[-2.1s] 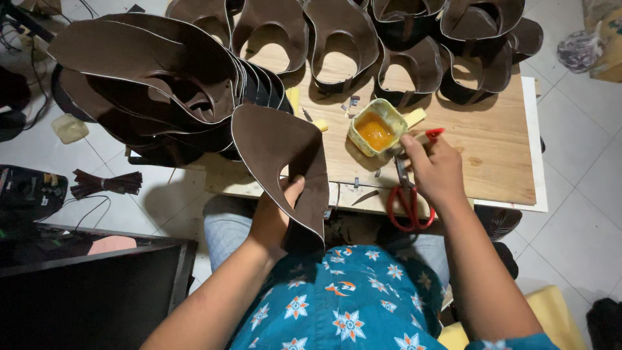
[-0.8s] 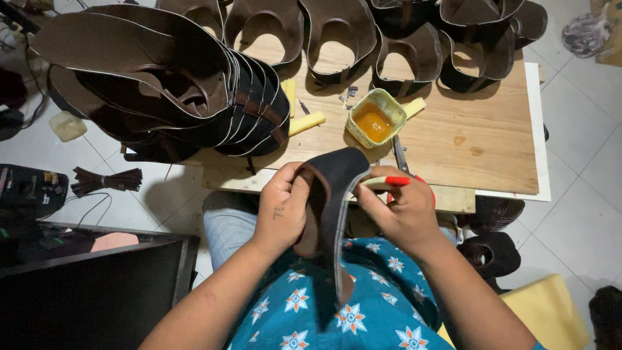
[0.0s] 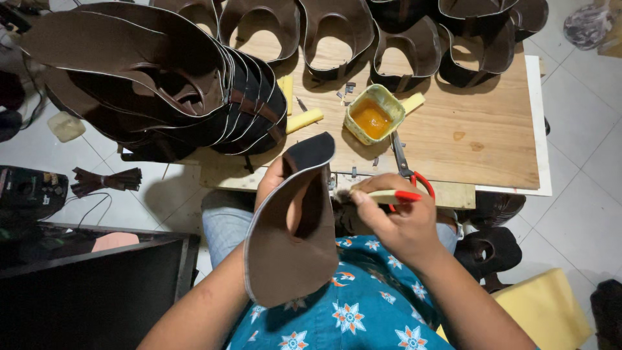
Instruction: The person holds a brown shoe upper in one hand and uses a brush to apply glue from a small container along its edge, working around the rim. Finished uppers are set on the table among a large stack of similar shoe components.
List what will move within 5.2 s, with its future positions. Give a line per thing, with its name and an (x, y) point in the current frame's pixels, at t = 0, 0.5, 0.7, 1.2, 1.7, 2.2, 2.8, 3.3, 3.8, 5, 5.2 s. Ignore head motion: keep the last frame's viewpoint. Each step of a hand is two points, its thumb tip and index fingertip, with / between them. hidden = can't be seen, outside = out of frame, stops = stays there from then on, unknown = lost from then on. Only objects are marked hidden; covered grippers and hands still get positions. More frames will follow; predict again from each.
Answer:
brown and black shoe upper: (296, 228) (301, 231) (295, 220) (256, 197) (301, 205) (291, 217) (290, 226) (303, 222) (304, 208) (301, 219) (304, 222)
red-tipped glue brush: (381, 196) (374, 193) (391, 164) (401, 106) (381, 161) (369, 189) (366, 195) (374, 176) (386, 114) (373, 177) (381, 173)
left hand: (312, 166)/(314, 147) (322, 180)/(321, 159) (311, 171)/(311, 152) (299, 179)/(296, 155) (315, 182)/(322, 177) (310, 179)/(316, 169) (319, 202)/(322, 190) (319, 183)/(326, 166) (292, 180)/(291, 156) (308, 165)/(307, 152) (314, 190)/(312, 164)
right hand: (358, 198)/(361, 190) (354, 199)/(358, 191) (373, 164)/(375, 155) (389, 111)/(399, 103) (359, 166)/(362, 164) (350, 197)/(354, 191) (346, 201)/(350, 191) (349, 175)/(354, 162) (372, 118)/(381, 111) (354, 183)/(354, 175) (363, 181)/(365, 169)

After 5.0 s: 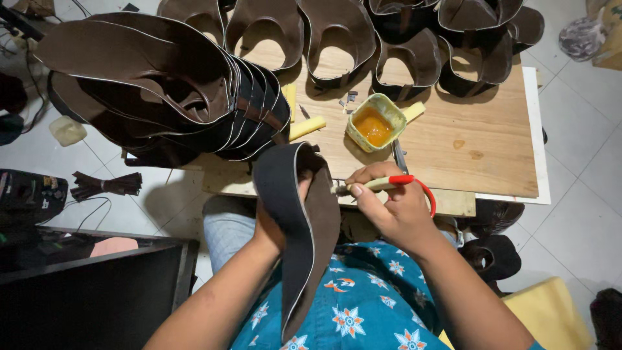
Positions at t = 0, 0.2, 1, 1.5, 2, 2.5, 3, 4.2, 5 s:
brown and black shoe upper: (303, 226) (307, 228) (306, 226) (304, 219) (311, 211) (311, 210) (303, 210) (313, 266) (312, 268)
red-tipped glue brush: (375, 185) (383, 180) (397, 178) (381, 125) (401, 175) (402, 186) (392, 198) (405, 196) (407, 196)
left hand: (310, 172)/(310, 159) (317, 197)/(315, 171) (322, 199)/(325, 188) (311, 203)/(318, 183) (317, 191)/(327, 177) (320, 194)/(317, 196) (307, 184)/(312, 168) (321, 209)/(330, 236) (315, 217)/(334, 217)
right hand: (356, 190)/(357, 182) (365, 188)/(367, 176) (385, 183)/(379, 171) (372, 130)/(377, 120) (390, 177)/(390, 166) (382, 186)/(385, 176) (376, 202)/(379, 194) (391, 199)/(391, 189) (393, 200)/(395, 190)

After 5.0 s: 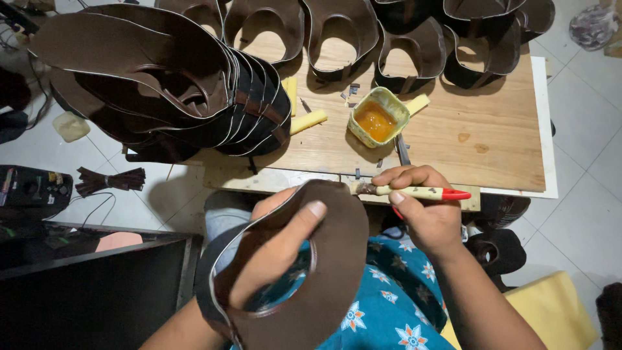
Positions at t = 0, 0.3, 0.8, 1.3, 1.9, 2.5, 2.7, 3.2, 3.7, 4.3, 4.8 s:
brown and black shoe upper: (313, 264) (311, 263) (305, 260) (300, 259) (300, 250) (307, 254) (306, 255) (309, 247) (305, 244) stops
red-tipped glue brush: (410, 192) (411, 193) (411, 190) (389, 114) (420, 147) (412, 171) (405, 170) (410, 169) (409, 189) (407, 198) (397, 217)
left hand: (316, 213)/(335, 213) (321, 223)/(341, 219) (315, 218)/(337, 211) (309, 204)/(325, 195) (307, 207)/(324, 198) (318, 210)/(339, 198) (316, 207)/(337, 188) (329, 208)/(338, 220) (319, 199)/(337, 217) (327, 210)/(342, 235) (321, 213)/(340, 242)
right hand: (395, 195)/(398, 185) (395, 198)/(398, 186) (393, 193)/(395, 183) (375, 120)/(383, 109) (409, 147)/(401, 145) (389, 177)/(394, 165) (383, 179)/(387, 169) (389, 174)/(392, 166) (388, 190)/(391, 185) (385, 199)/(383, 193) (375, 219)/(375, 214)

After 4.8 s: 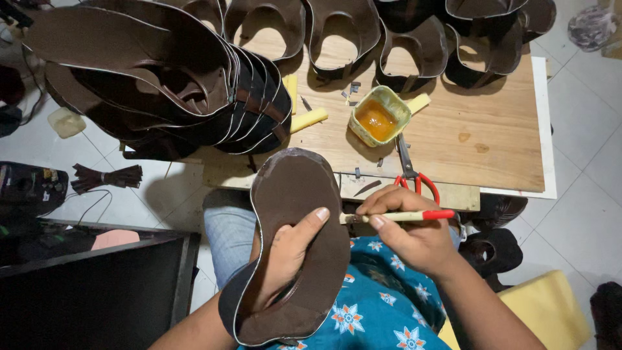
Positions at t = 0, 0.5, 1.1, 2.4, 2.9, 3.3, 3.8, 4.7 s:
brown and black shoe upper: (303, 245) (299, 239) (299, 209) (289, 208) (289, 196) (291, 196) (286, 195) (302, 200)
red-tipped glue brush: (398, 217) (395, 117) (413, 168) (396, 218) (395, 210) (391, 207) (382, 234) (412, 178)
left hand: (322, 213)/(341, 241) (317, 215)/(321, 224) (319, 194)/(319, 214) (310, 183)/(312, 204) (317, 194)/(312, 198) (310, 179)/(312, 174) (306, 172)/(310, 169) (324, 198)/(316, 199)
right hand: (377, 219)/(376, 214) (380, 121)/(394, 105) (398, 166)/(392, 159) (370, 216)/(370, 210) (371, 212)/(368, 204) (367, 210)/(362, 195) (356, 231)/(356, 221) (388, 174)/(390, 164)

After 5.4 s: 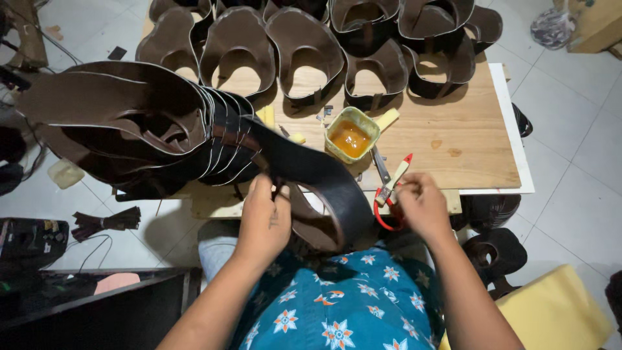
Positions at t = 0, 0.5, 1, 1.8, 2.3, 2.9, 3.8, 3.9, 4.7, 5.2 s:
brown and black shoe upper: (316, 190) (332, 174) (525, 126) (496, 127) stops
red-tipped glue brush: (395, 179) (398, 173) (398, 173) (398, 173) (398, 173) (398, 173) (389, 134) (372, 131) (365, 183) (363, 205)
brown and black shoe upper: (112, 109) (112, 109) (112, 109) (122, 109) (300, 136) (318, 219) (266, 207) (268, 208) (285, 208) (277, 212)
left hand: (284, 192)/(277, 181) (343, 198)/(337, 187) (291, 213)/(275, 187) (161, 136)/(140, 142) (256, 195)/(253, 179) (313, 240)/(327, 227) (283, 212)/(288, 213) (283, 215)/(287, 213) (294, 201)/(297, 191) (290, 197)/(291, 191)
right hand: (395, 189)/(402, 177) (399, 237)/(358, 202) (493, 144)/(571, 147) (439, 179)/(439, 182) (383, 191)/(377, 162) (360, 193)/(367, 169) (376, 141)/(380, 137) (360, 138)/(368, 134) (349, 194)/(349, 182) (341, 213)/(338, 207)

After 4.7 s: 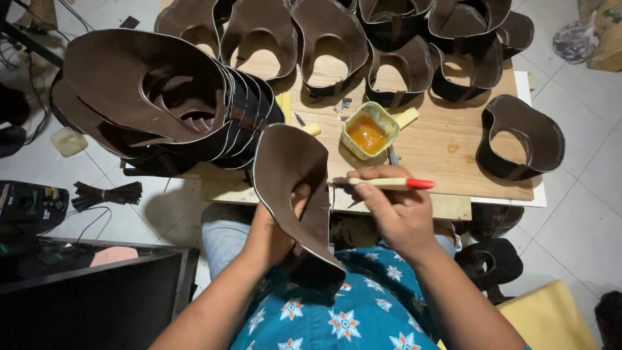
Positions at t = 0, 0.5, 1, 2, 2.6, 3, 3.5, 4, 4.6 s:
red-tipped glue brush: (383, 183) (380, 204) (367, 210) (390, 134) (404, 132) (388, 179) (377, 184) (367, 200) (368, 201)
brown and black shoe upper: (296, 199) (287, 203) (299, 215) (261, 263) (273, 231) (287, 217) (303, 234) (274, 232) (291, 248)
left hand: (306, 193)/(310, 184) (302, 189)/(303, 183) (302, 200)/(304, 191) (296, 236)/(300, 214) (297, 207)/(294, 190) (310, 204)/(306, 182) (315, 202)/(320, 197) (301, 217)/(303, 198) (314, 210)/(313, 192)
right hand: (364, 192)/(365, 179) (354, 210)/(352, 204) (347, 215)/(349, 205) (377, 138)/(383, 129) (391, 137)/(397, 127) (372, 184)/(370, 177) (356, 191)/(357, 181) (350, 208)/(351, 200) (344, 203)/(350, 194)

